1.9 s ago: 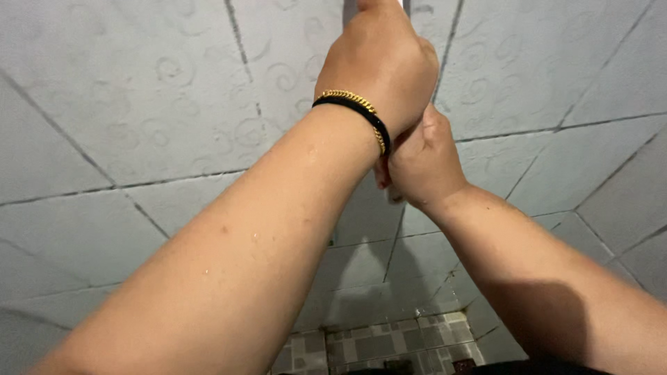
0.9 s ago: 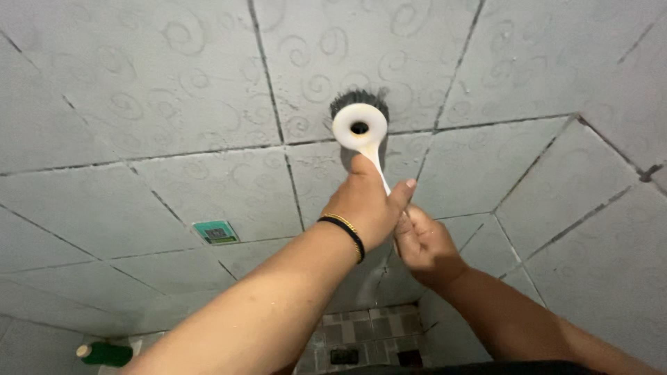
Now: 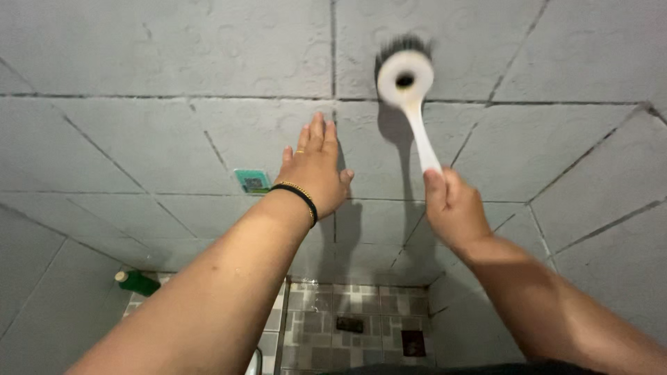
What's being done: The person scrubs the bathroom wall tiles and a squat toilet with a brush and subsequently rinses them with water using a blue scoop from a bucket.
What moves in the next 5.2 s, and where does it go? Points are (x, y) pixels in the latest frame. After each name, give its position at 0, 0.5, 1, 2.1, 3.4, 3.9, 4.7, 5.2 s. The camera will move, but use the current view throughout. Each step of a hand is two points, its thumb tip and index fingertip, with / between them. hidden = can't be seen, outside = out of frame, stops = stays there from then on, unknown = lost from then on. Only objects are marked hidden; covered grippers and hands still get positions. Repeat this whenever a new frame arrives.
white long-handled scrub brush: (417, 127) (409, 109) (377, 132) (370, 156) (364, 196) (337, 191) (343, 168) (380, 162)
left hand: (348, 175)/(329, 125) (323, 215)/(312, 170) (343, 210)/(331, 168) (345, 201)/(347, 166) (298, 138)/(268, 125) (290, 126)/(277, 101) (296, 137)/(284, 105) (296, 133)/(289, 112)
right hand: (428, 173)/(428, 191) (409, 147)/(411, 166) (380, 167)/(379, 180) (382, 198)/(385, 203) (371, 217)/(379, 223) (345, 213)/(345, 217) (353, 205)/(354, 210) (384, 199)/(383, 205)

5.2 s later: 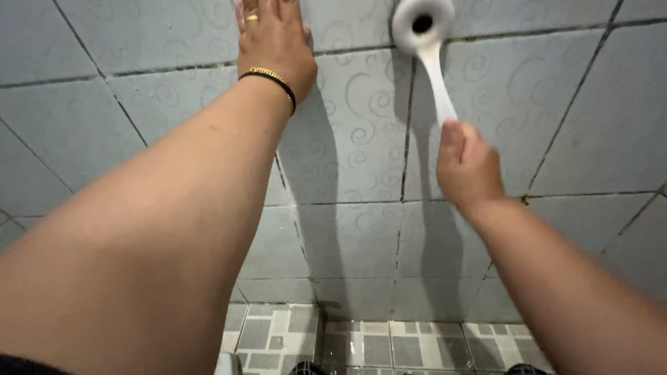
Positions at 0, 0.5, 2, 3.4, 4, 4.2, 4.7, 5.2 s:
white long-handled scrub brush: (436, 75) (422, 60) (390, 139) (391, 210) (381, 219) (378, 193) (396, 222) (384, 195)
left hand: (300, 33)/outside (296, 34)/outside (302, 52)/(298, 55) (307, 84)/(276, 43) (309, 123)/(270, 78) (311, 124)/(271, 78) (312, 120)/(276, 80) (314, 117)/(276, 77)
right hand: (448, 134)/(445, 156) (434, 121)/(434, 146) (420, 181)/(433, 196) (413, 232)/(433, 246) (397, 232)/(419, 248) (404, 221)/(424, 239) (424, 246)/(446, 255) (418, 217)/(441, 231)

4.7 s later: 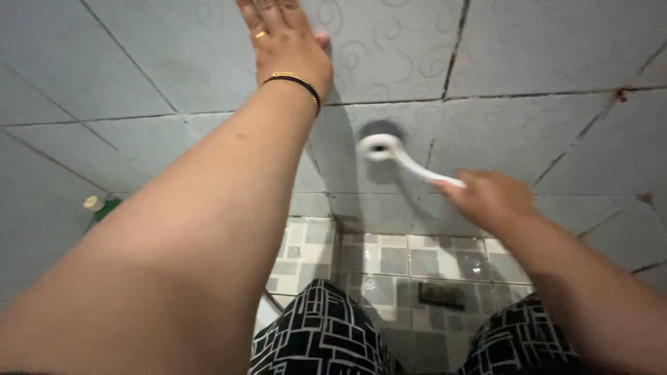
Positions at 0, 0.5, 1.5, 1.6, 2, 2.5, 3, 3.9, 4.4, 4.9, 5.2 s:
white long-handled scrub brush: (411, 165) (401, 134) (475, 158) (472, 147) (469, 137) (499, 86) (569, 31) outside (628, 84) (613, 67) outside
left hand: (321, 37)/outside (324, 33)/outside (329, 44)/outside (327, 46)/outside (325, 45)/outside (334, 43)/outside (333, 43)/outside (361, 75)/outside (379, 76)/outside (406, 73)/outside (412, 77)/outside
right hand: (438, 191)/(460, 201) (437, 160)/(459, 176) (495, 179)/(497, 195) (490, 171)/(491, 187) (481, 161)/(479, 183) (502, 129)/(486, 155) (563, 92)/(536, 129) (634, 61)/(581, 106) (622, 122)/(596, 147) (626, 97)/(589, 128) (653, 65)/(593, 104)

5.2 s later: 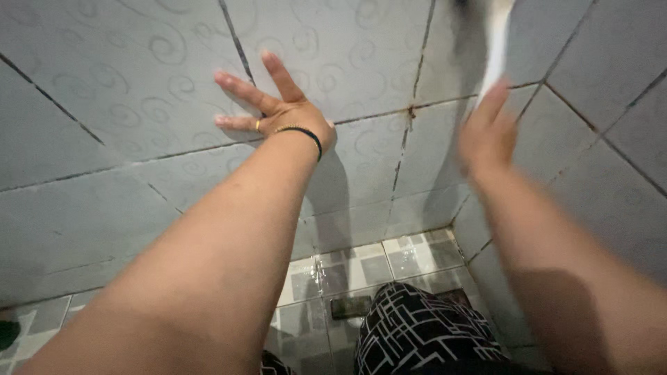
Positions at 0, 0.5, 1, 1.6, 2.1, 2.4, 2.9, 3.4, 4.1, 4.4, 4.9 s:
white long-handled scrub brush: (497, 47) (462, 31) (484, 22) (496, 21) (482, 121) (467, 102) (440, 94) (441, 110) (430, 162) (427, 177) (436, 162)
left hand: (312, 123)/(253, 48) (316, 81)/outside (304, 87)/(350, 0) (315, 93)/(363, 3) (306, 138)/(344, 71) (298, 148)/(346, 80) (308, 154)/(342, 84) (345, 167)/(342, 100) (344, 162)/(325, 91) (340, 162)/(320, 93) (345, 160)/(313, 90)
right hand: (499, 88)/(470, 122) (466, 72)/(443, 113) (506, 25)/(459, 85) (526, 16)/(464, 67) (480, 146)/(439, 183) (473, 134)/(435, 164) (442, 135)/(423, 167) (442, 154)/(427, 176) (436, 179)/(424, 205) (436, 188)/(426, 208) (444, 183)/(428, 207)

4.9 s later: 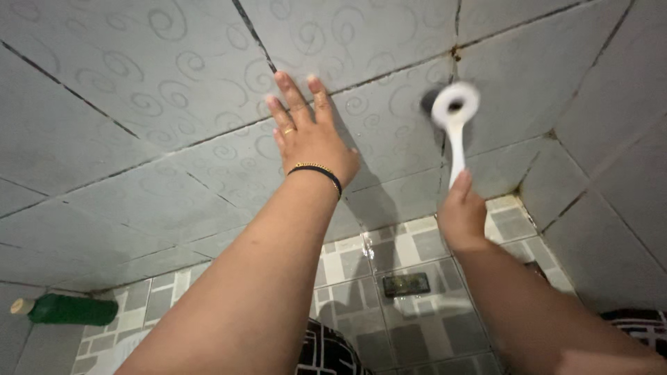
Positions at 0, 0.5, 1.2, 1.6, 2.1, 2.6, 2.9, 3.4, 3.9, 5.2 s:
white long-handled scrub brush: (456, 146) (498, 100) (480, 156) (527, 119) (547, 97) (564, 86) (517, 134) (505, 107) (503, 78) (500, 129)
left hand: (348, 154)/(308, 77) (325, 153)/(307, 81) (328, 158)/(315, 81) (328, 164)/(310, 88) (328, 162)/(305, 87) (334, 165)/(310, 89) (333, 165)/(308, 88) (349, 162)/(307, 89) (352, 162)/(315, 87) (331, 155)/(272, 74)
right hand: (466, 170)/(450, 196) (498, 139)/(462, 172) (487, 175)/(446, 208) (522, 152)/(474, 176) (540, 128)/(488, 150) (561, 115)/(504, 138) (522, 150)/(472, 172) (511, 134)/(465, 161) (516, 92)/(467, 130) (502, 149)/(454, 174)

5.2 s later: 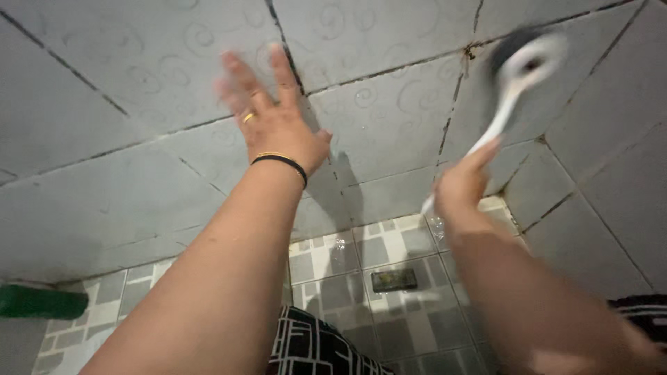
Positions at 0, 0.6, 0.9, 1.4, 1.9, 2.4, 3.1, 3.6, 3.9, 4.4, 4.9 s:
white long-handled scrub brush: (500, 117) (424, 175) (456, 141) (516, 167) (466, 200) (442, 206) (427, 173) (304, 101) (249, 145) (182, 127) (153, 100)
left hand: (330, 137)/(271, 47) (313, 134)/(225, 57) (311, 130)/(218, 54) (317, 133)/(220, 58) (321, 135)/(225, 63) (313, 132)/(212, 61) (312, 130)/(217, 58) (293, 101)/(273, 105) (261, 140)/(266, 150) (186, 114)/(203, 127) (122, 64)/(152, 77)
right hand: (502, 137)/(451, 162) (437, 185)/(398, 205) (446, 173)/(413, 189) (513, 181)/(463, 187) (463, 217)/(428, 218) (453, 214)/(415, 215) (430, 192)/(391, 215) (333, 140)/(339, 162) (285, 194)/(291, 191) (247, 193)/(261, 196) (197, 148)/(221, 159)

